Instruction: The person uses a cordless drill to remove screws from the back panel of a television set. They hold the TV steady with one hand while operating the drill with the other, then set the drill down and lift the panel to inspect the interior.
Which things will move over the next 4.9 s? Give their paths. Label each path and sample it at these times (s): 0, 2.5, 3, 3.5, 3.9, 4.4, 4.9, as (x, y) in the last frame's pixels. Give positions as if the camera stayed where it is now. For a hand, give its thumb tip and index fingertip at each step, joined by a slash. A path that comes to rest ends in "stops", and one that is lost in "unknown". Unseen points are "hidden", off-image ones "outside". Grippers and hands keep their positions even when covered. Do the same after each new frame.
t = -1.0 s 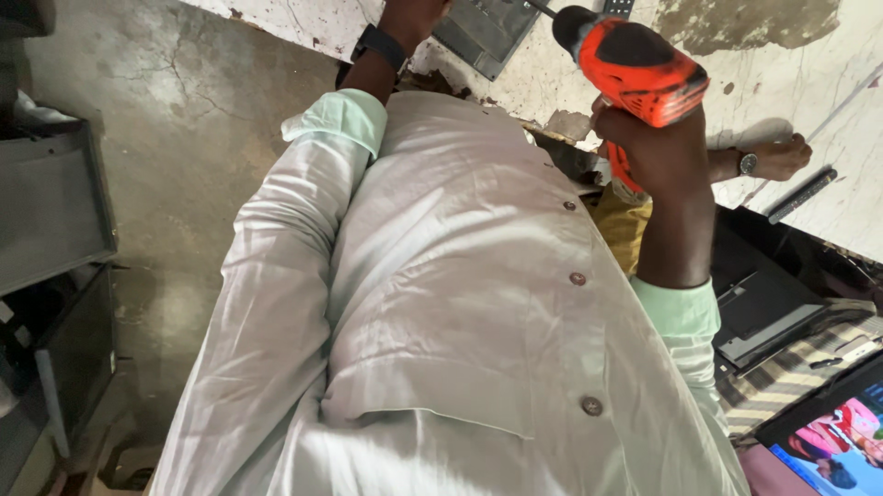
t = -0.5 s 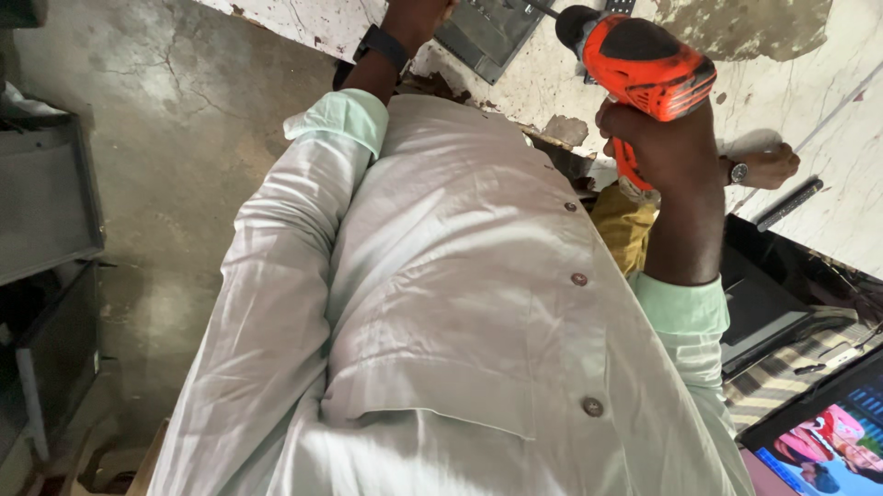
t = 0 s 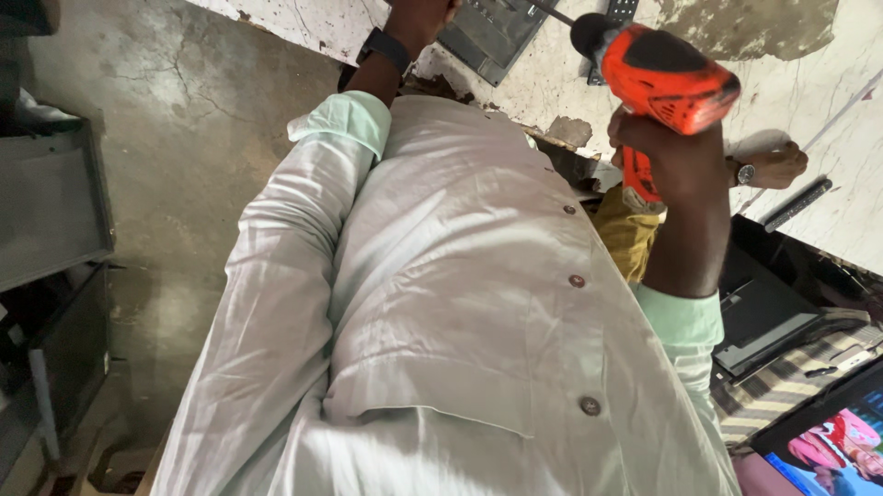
orange and black cordless drill: (660, 83) (585, 101) (619, 61) (609, 51) (640, 65) (623, 90) (626, 82)
right hand: (622, 130)/(626, 102) (571, 140)/(578, 120) (590, 112)/(591, 96) (587, 103)/(593, 77) (607, 113)/(609, 81) (587, 133)/(592, 102) (585, 128)/(590, 94)

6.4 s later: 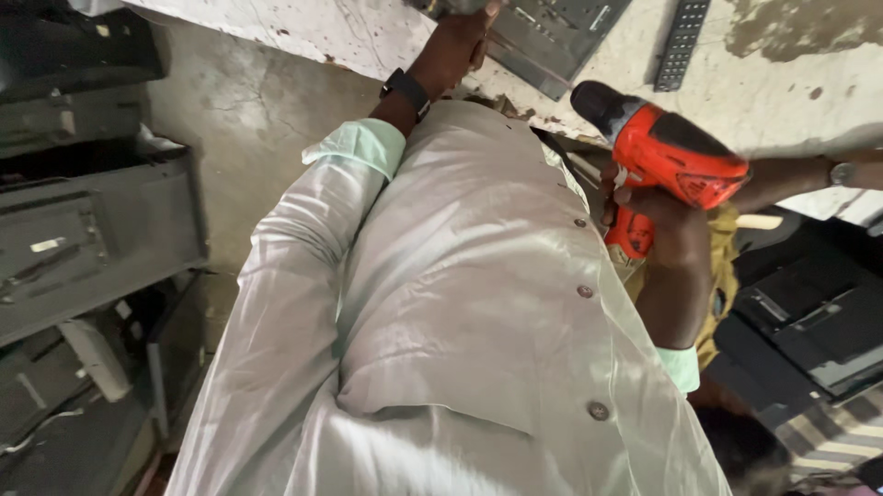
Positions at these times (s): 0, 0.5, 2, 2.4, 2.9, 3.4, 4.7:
orange and black cordless drill: (668, 158) (644, 159) (659, 103) (672, 106) (649, 167) (624, 156) (591, 101)
left hand: (490, 8)/(473, 60) (423, 24)/(431, 56) outside/(455, 25) outside/(457, 25) outside/(470, 39) outside/(445, 10) outside
right hand: (626, 199)/(617, 168) (597, 190)/(594, 163) (609, 143)/(621, 117) (615, 143)/(629, 120) (593, 197)/(598, 165) (570, 191)/(579, 148) (546, 141)/(555, 116)

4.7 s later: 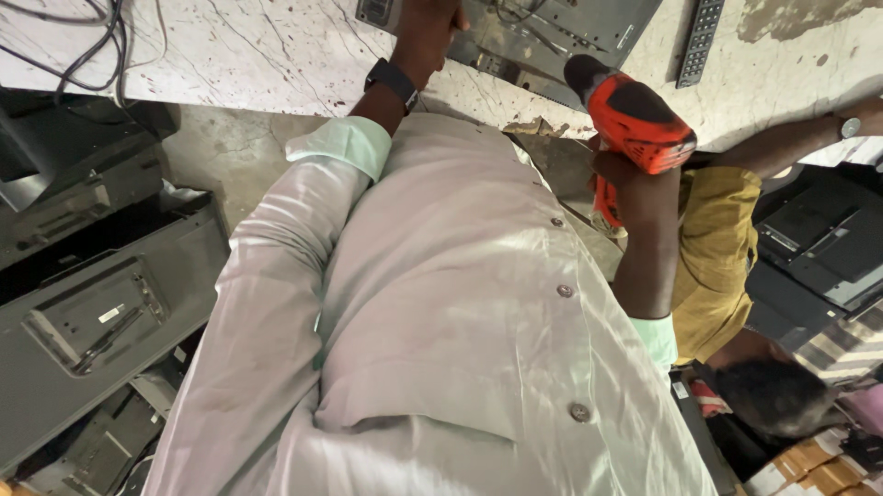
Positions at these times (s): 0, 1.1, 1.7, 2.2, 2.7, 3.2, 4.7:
orange and black cordless drill: (635, 121) (652, 109) (661, 120) (658, 117) (660, 116) (645, 107) (662, 153)
right hand: (595, 161)/(600, 137) (610, 147)/(618, 129) (617, 158)/(619, 136) (612, 156)/(618, 136) (613, 154)/(618, 130) (605, 149)/(613, 123) (618, 190)/(614, 158)

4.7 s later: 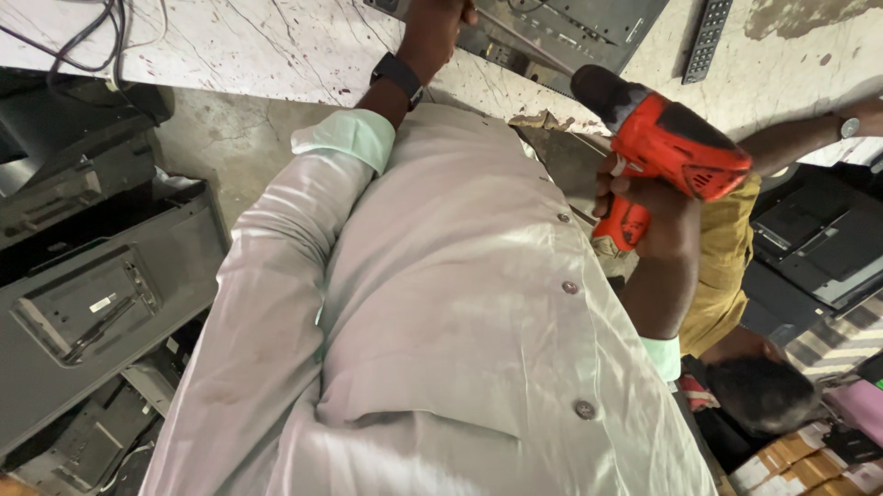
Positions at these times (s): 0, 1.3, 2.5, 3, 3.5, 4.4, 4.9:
orange and black cordless drill: (671, 149) (686, 100) (676, 110) (688, 62) (695, 63) (714, 135) (699, 123)
left hand: outside/(467, 23) (479, 20)/(478, 26) (482, 17)/(477, 29) (483, 17)/(483, 18) (495, 9)/(493, 16) outside/(480, 27) outside
right hand: (624, 185)/(622, 153) (633, 138)/(636, 121) (625, 148)/(630, 126) (652, 116)/(659, 74) (651, 120)/(663, 89) (653, 179)/(660, 144) (643, 164)/(642, 136)

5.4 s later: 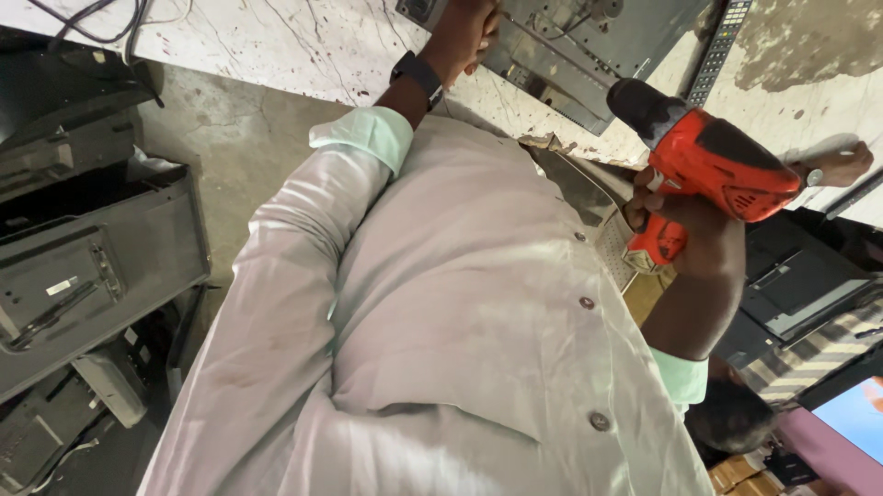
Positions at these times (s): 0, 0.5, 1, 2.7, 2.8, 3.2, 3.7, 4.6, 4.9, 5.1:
orange and black cordless drill: (712, 165) (703, 156) (782, 153) (728, 195) (726, 192) (716, 188) (705, 202) (731, 131) (717, 102) (709, 103)
left hand: outside/(488, 29) (492, 9)/(485, 28) (457, 9)/(459, 35) unknown
right hand: (659, 202)/(661, 167) (648, 194)/(651, 158) (709, 183)/(715, 150) (666, 209)/(676, 187) (664, 209)/(674, 186) (655, 202)/(665, 181) (649, 206)/(673, 182) (705, 134)/(727, 129) (690, 114)/(726, 97) (687, 118)/(726, 95)

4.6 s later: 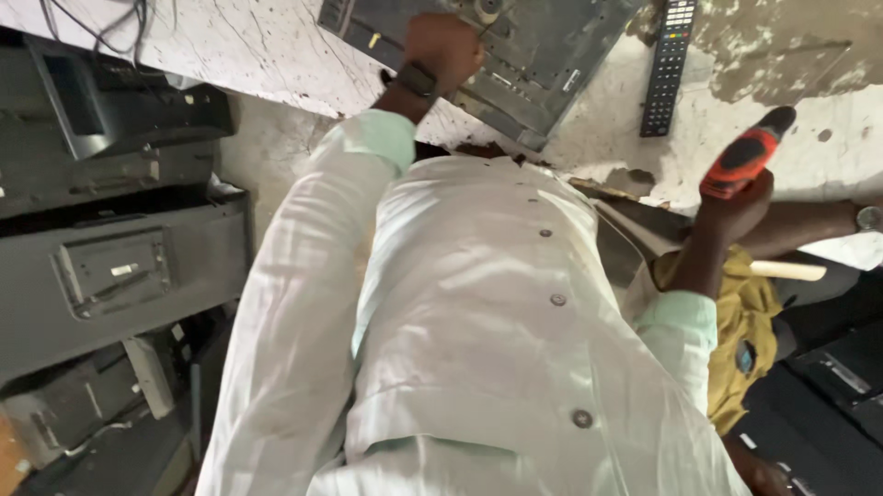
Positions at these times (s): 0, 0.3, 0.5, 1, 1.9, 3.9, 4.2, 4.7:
orange and black cordless drill: (742, 158) (724, 128) (715, 130) (727, 136) stops
small dark grey flat-screen TV: (504, 34) (504, 34) (504, 34) (504, 34) (504, 34) (504, 34) (504, 34) (484, 23)
left hand: (477, 44)/(460, 46) (415, 41)/(406, 51) (405, 48)/(407, 62) outside/(411, 52) outside outside (311, 19)/outside (422, 73)/outside
right hand: (720, 167)/(748, 160) (703, 146)/(743, 126) (701, 151)/(743, 124) (623, 132)/(665, 115) (537, 105)/(549, 79) (554, 139)/(553, 114) (583, 120)/(585, 101) (537, 107)/(584, 57)

